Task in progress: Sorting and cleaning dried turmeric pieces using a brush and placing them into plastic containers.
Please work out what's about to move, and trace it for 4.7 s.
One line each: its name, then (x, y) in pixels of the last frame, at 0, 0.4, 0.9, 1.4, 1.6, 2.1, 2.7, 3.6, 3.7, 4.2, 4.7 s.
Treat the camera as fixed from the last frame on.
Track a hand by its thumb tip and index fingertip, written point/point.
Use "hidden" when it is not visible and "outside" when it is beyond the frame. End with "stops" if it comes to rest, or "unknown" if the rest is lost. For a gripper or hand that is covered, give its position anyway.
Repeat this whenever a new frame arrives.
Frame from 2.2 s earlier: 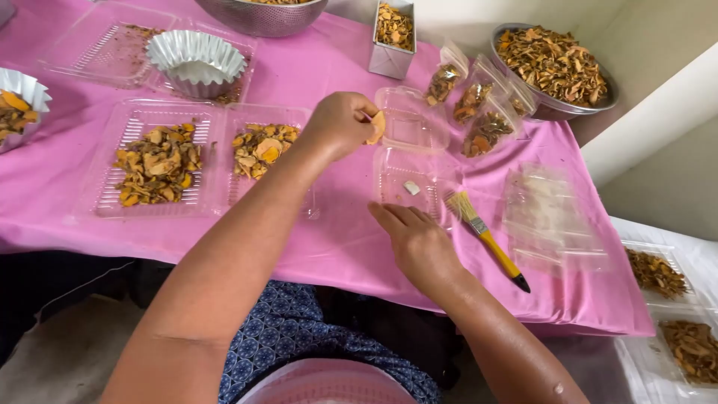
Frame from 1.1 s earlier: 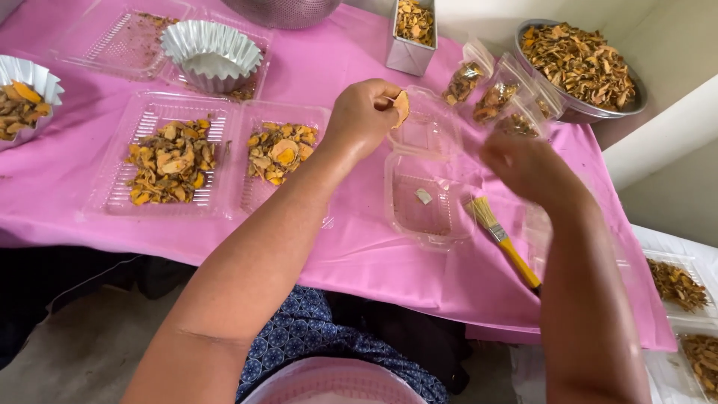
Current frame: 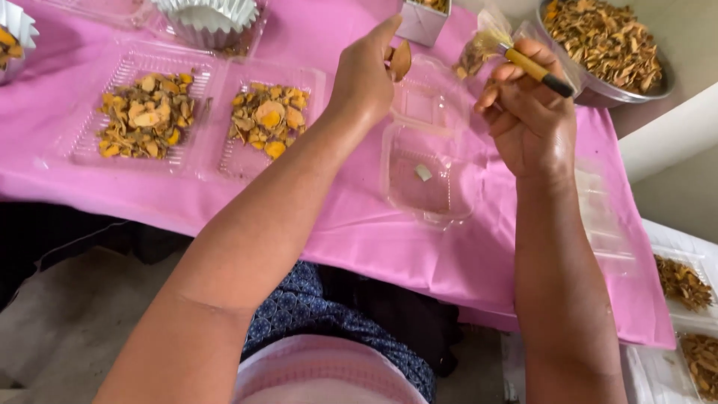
yellow-handled brush: (522, 62) (539, 92) (516, 88) (505, 87) (502, 88) (487, 87) (472, 111) (528, 81) (529, 84) (525, 87) (509, 95)
oval dried turmeric slice: (401, 61) (419, 69) (428, 63) (439, 69) (443, 71) (455, 78) (448, 79) (438, 81) (440, 124) (423, 183) (423, 183)
left hand: (378, 69)/(392, 14) (408, 54)/(418, 21) (415, 70)/(422, 20) (437, 73)/(466, 37) (437, 92)/(483, 53) (449, 87)/(448, 57) (415, 65)/(425, 53) (430, 77)/(439, 80) (439, 111)/(441, 135) (344, 101)/(352, 109) (260, 108)/(267, 113)
right hand: (500, 86)/(517, 51) (516, 78)/(531, 55) (495, 76)/(498, 59) (481, 78)/(478, 65) (468, 88)/(476, 74) (453, 93)/(463, 72) (464, 112)/(463, 97) (520, 82)/(522, 64) (519, 83)/(522, 67) (516, 80)/(520, 67) (499, 88)/(504, 76)

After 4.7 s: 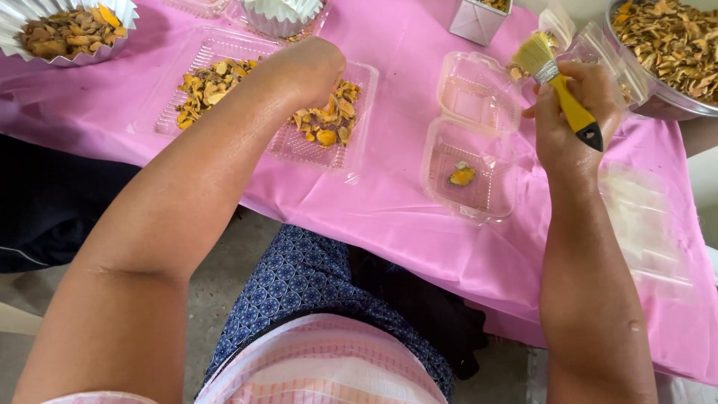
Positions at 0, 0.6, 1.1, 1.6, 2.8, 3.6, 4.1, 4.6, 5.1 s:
yellow-handled brush: (560, 90) (562, 89) (558, 90) (568, 90) (514, 106) (571, 78) (538, 100) (589, 84) (588, 83)
round orange turmeric slice: hidden hidden (341, 71) (481, 62) (486, 42) (522, 78) (499, 65) (479, 54) (445, 175)
left hand: (313, 93)/(319, 97) (308, 109)/(328, 108) (307, 68)/(343, 50) (473, 65)/(473, 36) (469, 51)/(462, 17) (509, 88)/(503, 33) (471, 73)/(477, 34) (462, 61)/(461, 28) (479, 108)/(482, 100)
right hand: (551, 83)/(557, 71) (551, 85)/(558, 71) (547, 82)/(554, 71) (554, 82)/(557, 73) (500, 103)/(500, 89) (532, 81)/(555, 66) (528, 92)/(510, 84) (587, 64)/(567, 65) (586, 66)/(569, 62)

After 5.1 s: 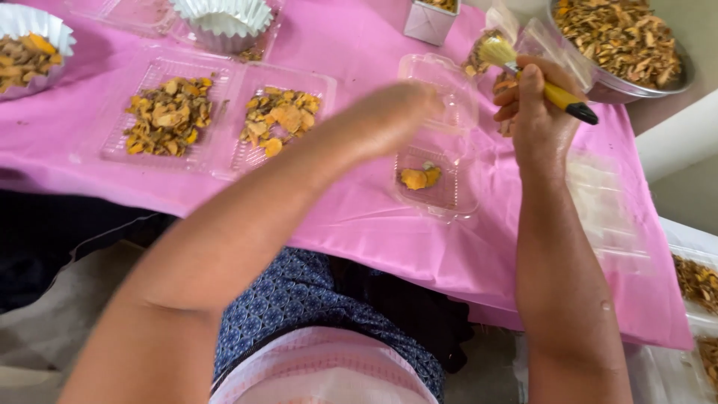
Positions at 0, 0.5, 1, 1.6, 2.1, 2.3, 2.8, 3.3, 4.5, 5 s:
yellow-handled brush: (535, 81) (515, 93) (513, 93) (545, 90) (515, 89) (509, 97) (517, 85) (518, 84) (549, 85) (512, 92)
large brownish turmeric slice: (288, 118) (301, 105) (314, 92) (444, 74) (430, 74) (432, 71) (435, 69) (475, 91) (438, 57) (431, 52)
left hand: (437, 112)/(441, 103) (275, 128)/(292, 119) (300, 80)/(315, 82) (446, 76)/(441, 66) (426, 79)/(425, 69) (426, 80)/(429, 71) (426, 74)/(427, 62) (459, 100)/(478, 74) (431, 68)/(433, 54) (429, 68)/(424, 55)
right hand: (532, 66)/(516, 62) (505, 76)/(491, 70) (503, 77)/(487, 75) (544, 73)/(511, 71) (500, 75)/(492, 73) (496, 82)/(476, 92) (503, 75)/(494, 69) (488, 88)/(499, 68) (541, 66)/(521, 61) (499, 82)/(485, 73)

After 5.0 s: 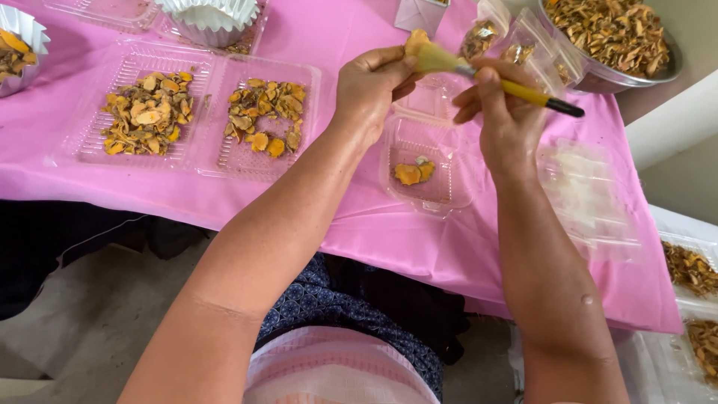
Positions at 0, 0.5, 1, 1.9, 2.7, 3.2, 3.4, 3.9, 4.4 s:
yellow-handled brush: (499, 83) (530, 72) (523, 73) (508, 81) (501, 84) (482, 86) (522, 71) (508, 78) (535, 68)
large brownish turmeric slice: (417, 44) (450, 171) stops
small orange turmeric slice: (258, 141) (258, 141) hidden hidden hidden (458, 82) (443, 66) (426, 57) hidden
left hand: (415, 60)/(410, 47) (414, 150)/(426, 160) (216, 131)/(232, 145) (442, 64)/(437, 69) (458, 88)/(452, 86) (456, 87)/(455, 90) (437, 65)/(444, 76) (423, 63)/(428, 58) (429, 145)/(429, 145)
right hand: (485, 73)/(471, 64) (521, 57)/(509, 55) (512, 58)/(501, 53) (492, 69)/(478, 64) (469, 78)/(471, 69) (462, 87)/(467, 68) (507, 61)/(501, 51) (491, 66)/(481, 59) (521, 52)/(511, 51)

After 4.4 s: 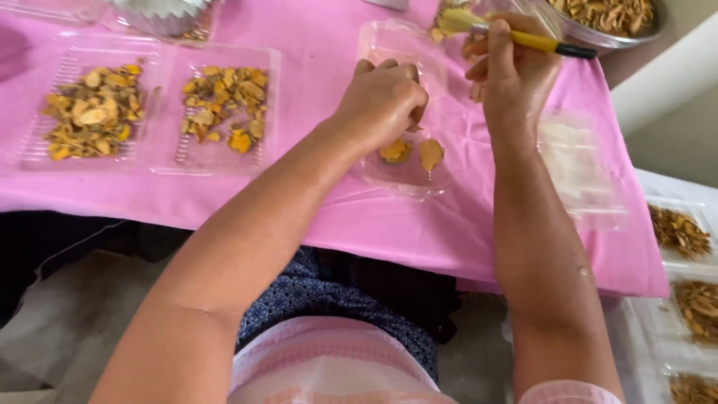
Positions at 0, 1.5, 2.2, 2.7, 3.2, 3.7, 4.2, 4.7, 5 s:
yellow-handled brush: (516, 37) (502, 44) (497, 39) (502, 50) (469, 74) (483, 55) (463, 59) (492, 49) (479, 50)
small yellow turmeric slice: hidden (325, 31) (414, 34) (409, 29) (397, 30) (414, 43) (433, 59) (410, 32) (399, 29)
left hand: (413, 127)/(412, 127) (337, 29)/(320, 18) (411, 40)/(391, 1) (408, 37)/outside (394, 41)/(359, 16) (424, 56)/(455, 17) (433, 62)/(436, 71) (401, 40)/(409, 37) (398, 37)/(403, 34)
right hand: (501, 21)/(490, 20) (483, 27)/(472, 29) (479, 28)/(473, 20) (481, 42)/(474, 36) (451, 72)/(444, 63) (454, 53)/(459, 43) (445, 66)/(447, 46) (476, 40)/(474, 32) (465, 39)/(459, 39)

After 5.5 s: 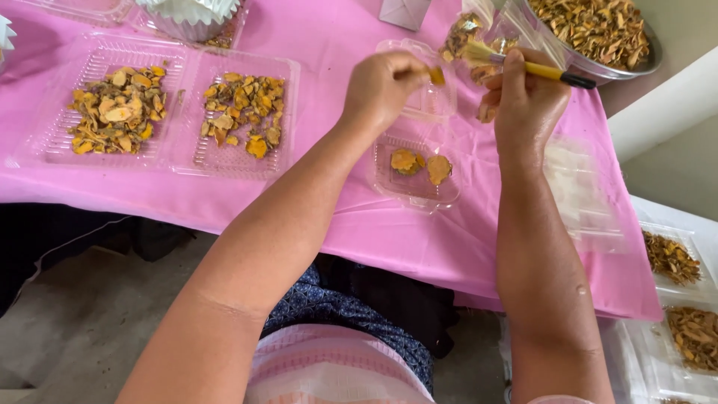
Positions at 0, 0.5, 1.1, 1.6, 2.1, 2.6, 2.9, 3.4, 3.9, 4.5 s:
yellow-handled brush: (527, 67) (517, 70) (504, 72) (495, 75) (497, 73) (477, 82) (486, 76) (464, 77) (500, 77) (494, 79)
small yellow turmeric slice: (435, 75) (420, 177) stops
small irregular turmeric piece: hidden hidden hidden (338, 46) (408, 60) (434, 73) (451, 81) (438, 77) (411, 62) (409, 60)
left hand: (428, 75)/(431, 81) (385, 111)/(384, 111) (256, 100)/(254, 104) (339, 47)/(336, 40) (409, 61)/(407, 55) (431, 94)/(439, 92) (440, 95)/(438, 76) (434, 86)/(439, 78) (408, 62)/(411, 54) (401, 63)/(405, 54)
right hand: (516, 53)/(503, 59) (504, 54)/(495, 57) (492, 58)/(485, 58) (478, 61)/(469, 57) (478, 61)/(468, 55) (448, 85)/(456, 66) (452, 85)/(469, 62) (435, 89)/(449, 61) (487, 61)/(477, 67) (480, 64)/(472, 66)

